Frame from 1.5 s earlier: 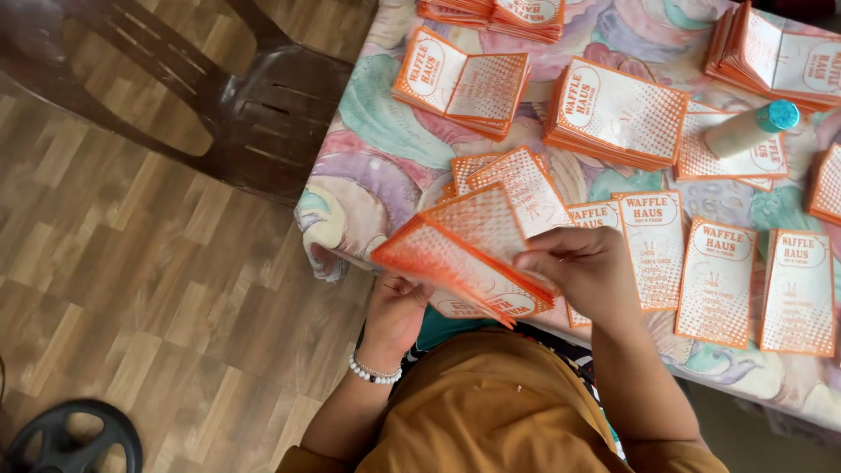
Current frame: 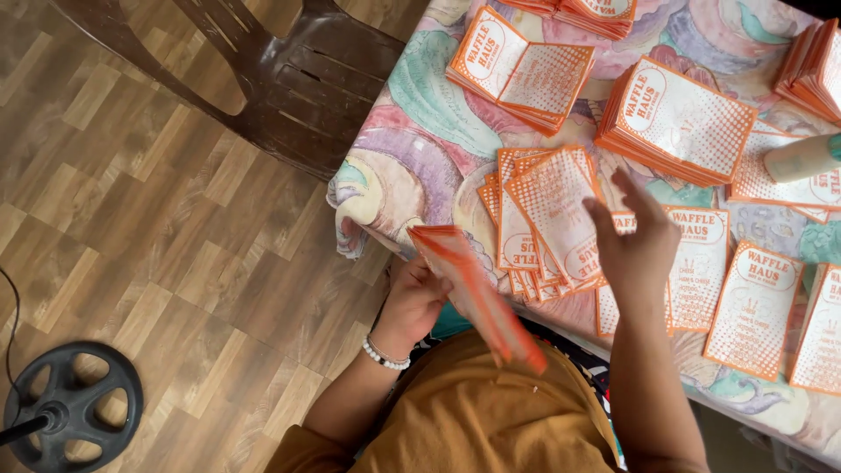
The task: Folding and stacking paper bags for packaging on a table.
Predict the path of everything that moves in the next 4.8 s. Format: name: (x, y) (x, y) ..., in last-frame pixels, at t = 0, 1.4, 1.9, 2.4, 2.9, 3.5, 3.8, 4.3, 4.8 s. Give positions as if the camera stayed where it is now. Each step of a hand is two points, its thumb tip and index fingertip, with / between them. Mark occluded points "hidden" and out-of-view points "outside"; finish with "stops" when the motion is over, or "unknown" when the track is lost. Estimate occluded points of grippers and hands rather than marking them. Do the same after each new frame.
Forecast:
thin bunch of orange-and-white paper bags: (473, 292) (468, 297) (473, 259) (540, 246) (463, 253) (475, 249) (476, 286) (467, 259) (469, 258)
left hand: (454, 278)/(445, 276) (449, 284)/(446, 279) (469, 249)/(458, 218) (529, 237)/(526, 224) (458, 246)/(447, 216) (471, 237)/(458, 215) (471, 278)/(480, 250) (465, 248)/(451, 231) (462, 249)/(446, 233)
right hand: (592, 197)/(618, 171) (581, 192)/(607, 170) (536, 259)/(549, 211) (627, 247)/(641, 238) (594, 195)/(625, 163) (538, 251)/(559, 215) (579, 264)/(587, 237) (547, 241)/(552, 191) (553, 235)/(574, 206)

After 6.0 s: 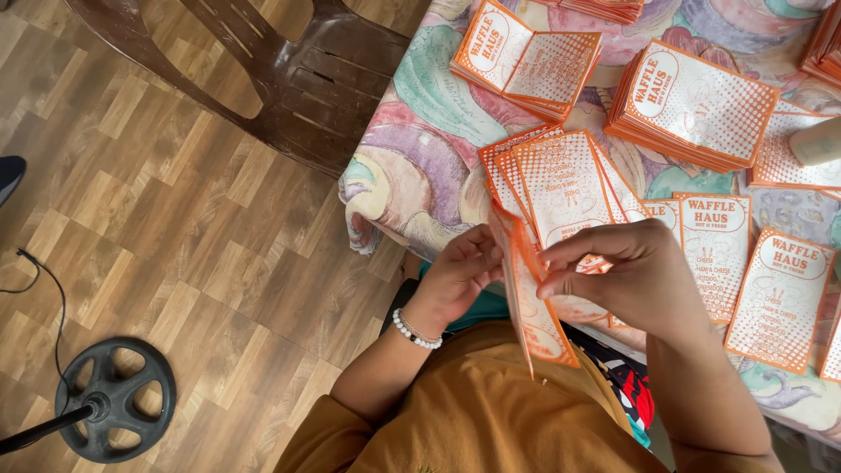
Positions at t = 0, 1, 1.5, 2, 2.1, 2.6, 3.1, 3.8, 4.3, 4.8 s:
thin bunch of orange-and-white paper bags: (519, 282) (444, 295) (474, 243) (484, 252) (492, 253) (508, 257) (498, 238) (541, 239) stops
Waffle Haus paper bag: (545, 309) (582, 237) (572, 187) stops
left hand: (498, 253)/(498, 245) (436, 299)/(469, 239) (519, 260)/(433, 181) (494, 260)/(479, 216) (484, 257)/(473, 216) (492, 224)/(505, 257) (481, 250)/(465, 278) (506, 256)/(502, 230) (506, 255)/(507, 227) (541, 253)/(514, 270)
right hand: (542, 281)/(546, 266) (625, 219)/(641, 229) (503, 270)/(503, 255) (537, 268)/(555, 240) (543, 266)/(559, 241) (519, 257)/(522, 230) (530, 259)/(538, 208) (580, 232)/(595, 275) (582, 233)/(588, 268) (565, 219)/(609, 257)

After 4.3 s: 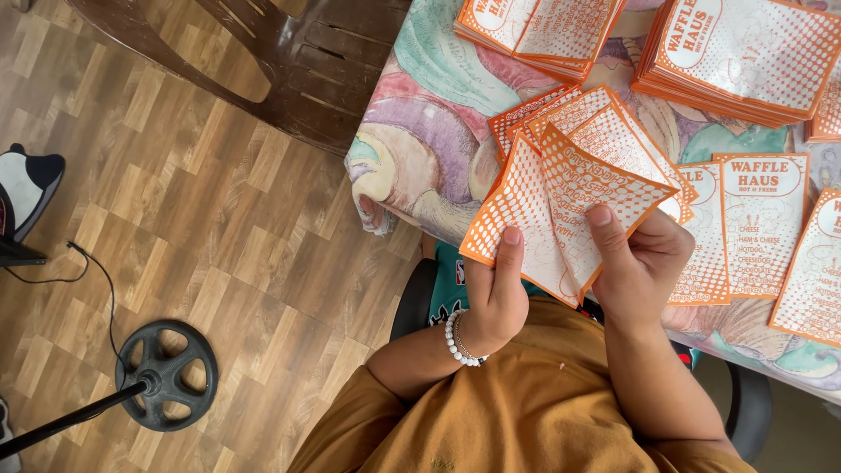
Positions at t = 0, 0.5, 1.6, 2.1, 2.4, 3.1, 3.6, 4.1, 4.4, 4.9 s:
thin bunch of orange-and-white paper bags: (555, 217) (558, 218) (509, 212) (496, 241) (496, 222) (506, 113) (646, 165) (686, 172) outside outside
Waffle Haus paper bag: hidden hidden hidden (596, 196) (622, 208) (597, 154) stops
left hand: (515, 236)/(516, 206) (553, 233)/(525, 252) (524, 220)/(473, 249) (502, 228)/(469, 263) (493, 221)/(472, 243) (494, 176)/(472, 104) (544, 174)/(544, 145) (582, 185)/(569, 148) (562, 180)/(513, 122) (519, 186)/(466, 142)
right hand: (600, 208)/(608, 247) (580, 194)/(631, 235) (495, 272)/(543, 200) (626, 216)/(623, 207) (644, 181)/(637, 132) (628, 163)/(674, 111) (624, 180)/(672, 134) (629, 227)/(651, 172) outside (681, 210)/(756, 151)

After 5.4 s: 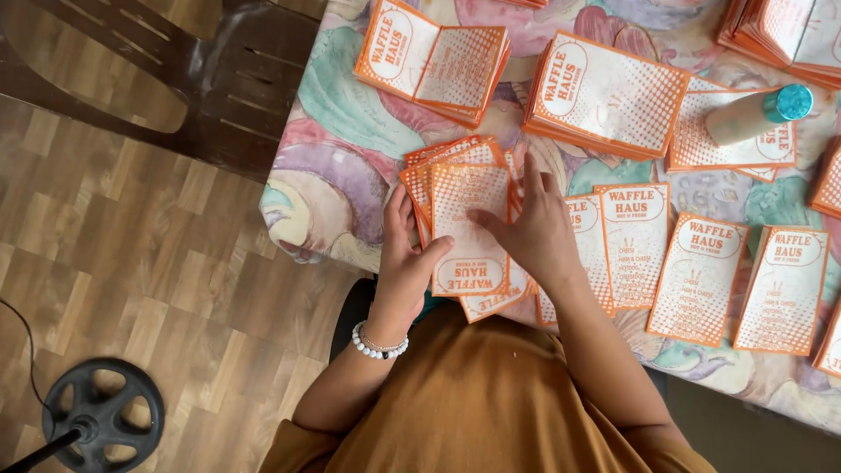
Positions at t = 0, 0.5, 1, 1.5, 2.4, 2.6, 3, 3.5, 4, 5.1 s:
thick stack of orange-and-white paper bags: (468, 226) (464, 232) (455, 218) (479, 204) (467, 173) (468, 193) (462, 210) (443, 226) (419, 244) (418, 238)
left hand: (452, 235)/(397, 182) (446, 235)/(393, 185) (449, 233)/(407, 176) (453, 213)/(418, 170) (439, 205)/(421, 168) (462, 215)/(441, 182) (444, 229)/(413, 198) (410, 230)/(407, 222) (393, 246)/(391, 233) (396, 245)/(390, 229)
right hand: (468, 215)/(530, 156) (461, 217)/(500, 174) (460, 224)/(497, 136) (463, 203)/(504, 137) (474, 218)/(523, 104) (475, 221)/(487, 129) (471, 218)/(468, 190) (479, 223)/(474, 217) (475, 217)/(491, 172) (467, 238)/(480, 200)

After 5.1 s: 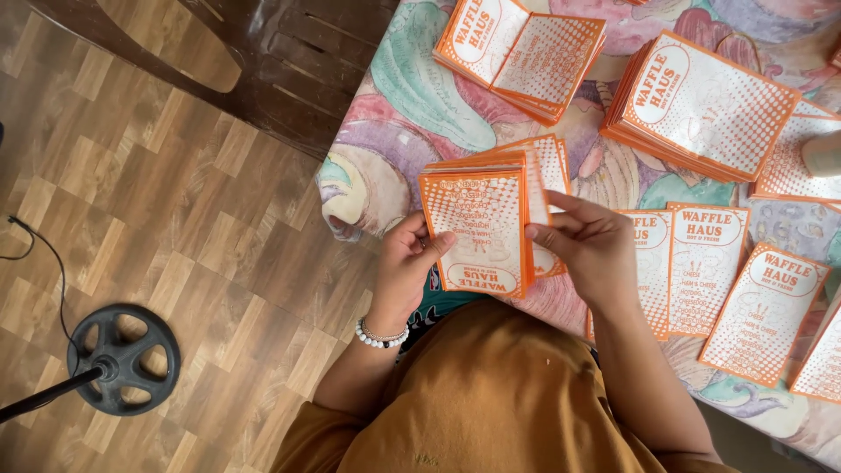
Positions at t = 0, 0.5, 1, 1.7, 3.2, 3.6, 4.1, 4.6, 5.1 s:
thick stack of orange-and-white paper bags: (476, 229) (474, 233) (457, 230) (411, 245) (471, 234) (458, 220) (459, 224) (468, 223) (455, 228)
left hand: (456, 232)/(450, 215) (454, 234)/(448, 213) (442, 241)/(432, 221) (391, 249)/(383, 229) (454, 238)/(445, 216) (439, 229)/(431, 209) (442, 229)/(432, 214) (450, 228)/(443, 215) (437, 232)/(429, 213)
right hand: (529, 235)/(546, 196) (527, 238)/(532, 198) (540, 215)/(569, 181) (526, 210)/(582, 150) (517, 248)/(527, 205) (557, 205)/(601, 162) (542, 222)/(563, 195) (516, 239)/(535, 198) (573, 203)/(612, 168)

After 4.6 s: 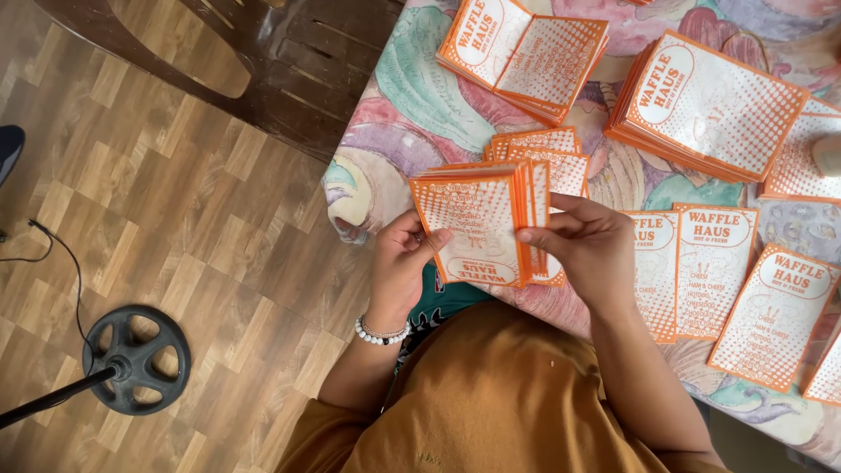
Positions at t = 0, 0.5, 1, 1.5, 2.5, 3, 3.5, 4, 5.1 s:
thick stack of orange-and-white paper bags: (470, 223) (458, 229) (461, 234) (475, 226) (454, 223) (467, 223) (470, 227) (471, 226) (449, 228)
left hand: (453, 228)/(446, 215) (440, 233)/(433, 214) (445, 239)/(440, 223) (456, 227)/(451, 209) (435, 224)/(431, 204) (451, 226)/(445, 211) (454, 226)/(446, 212) (451, 225)/(445, 217) (430, 225)/(422, 213)
right hand: (519, 240)/(539, 199) (575, 204)/(614, 168) (574, 204)/(594, 190) (545, 219)/(567, 181) (563, 203)/(602, 163) (523, 223)/(546, 180) (525, 230)/(538, 189) (521, 235)/(549, 193) (563, 196)/(597, 160)

